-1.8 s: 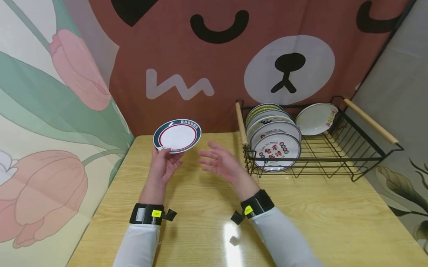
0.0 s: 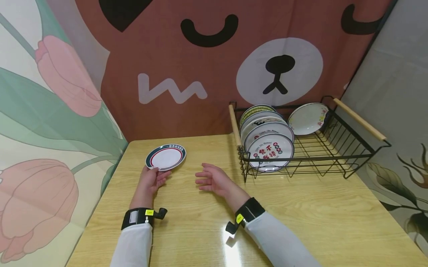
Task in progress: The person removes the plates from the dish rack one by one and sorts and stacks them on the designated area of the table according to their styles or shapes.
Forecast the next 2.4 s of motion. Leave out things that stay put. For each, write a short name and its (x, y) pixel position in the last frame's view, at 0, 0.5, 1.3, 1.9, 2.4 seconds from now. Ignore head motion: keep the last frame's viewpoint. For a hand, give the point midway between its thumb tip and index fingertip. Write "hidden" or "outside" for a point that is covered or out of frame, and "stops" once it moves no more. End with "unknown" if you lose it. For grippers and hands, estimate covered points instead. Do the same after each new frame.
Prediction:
left hand: (155, 165) (154, 166) (148, 166) (154, 146) (186, 149)
right hand: (205, 167) (203, 168) (201, 168) (215, 140) (253, 117)

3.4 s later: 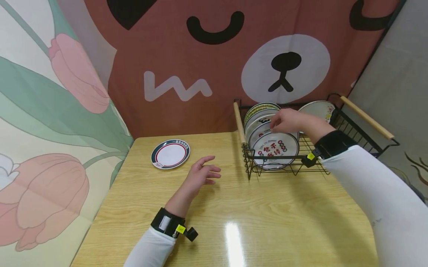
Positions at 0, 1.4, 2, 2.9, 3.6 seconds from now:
white plate with red Chinese characters: (276, 150) (275, 151) (275, 151) (275, 144) (281, 122)
right hand: (273, 130) (271, 135) (272, 136) (273, 130) (286, 103)

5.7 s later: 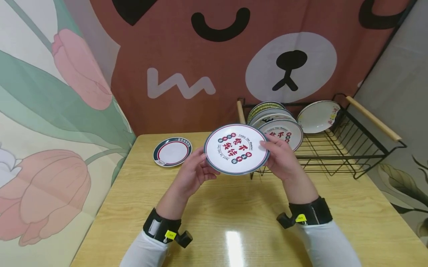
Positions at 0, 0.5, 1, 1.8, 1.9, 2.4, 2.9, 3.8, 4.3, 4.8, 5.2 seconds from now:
white plate with red Chinese characters: (237, 149) (232, 152) (231, 152) (200, 133) (194, 131) (175, 134) (168, 144) (168, 151) stops
left hand: (212, 151) (211, 150) (209, 150) (181, 137) (177, 137) (164, 142) (158, 153) (158, 157) (156, 158) (156, 160) (156, 162)
right hand: (261, 137) (256, 139) (257, 137) (230, 134) (225, 134) (211, 141) (206, 153) (202, 161) stops

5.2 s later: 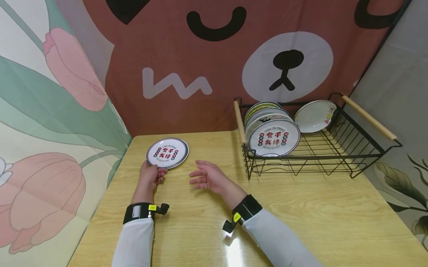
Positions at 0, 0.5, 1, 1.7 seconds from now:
left hand: (153, 163) (153, 162) (157, 140) (211, 154)
right hand: (198, 164) (197, 164) (225, 129) (274, 110)

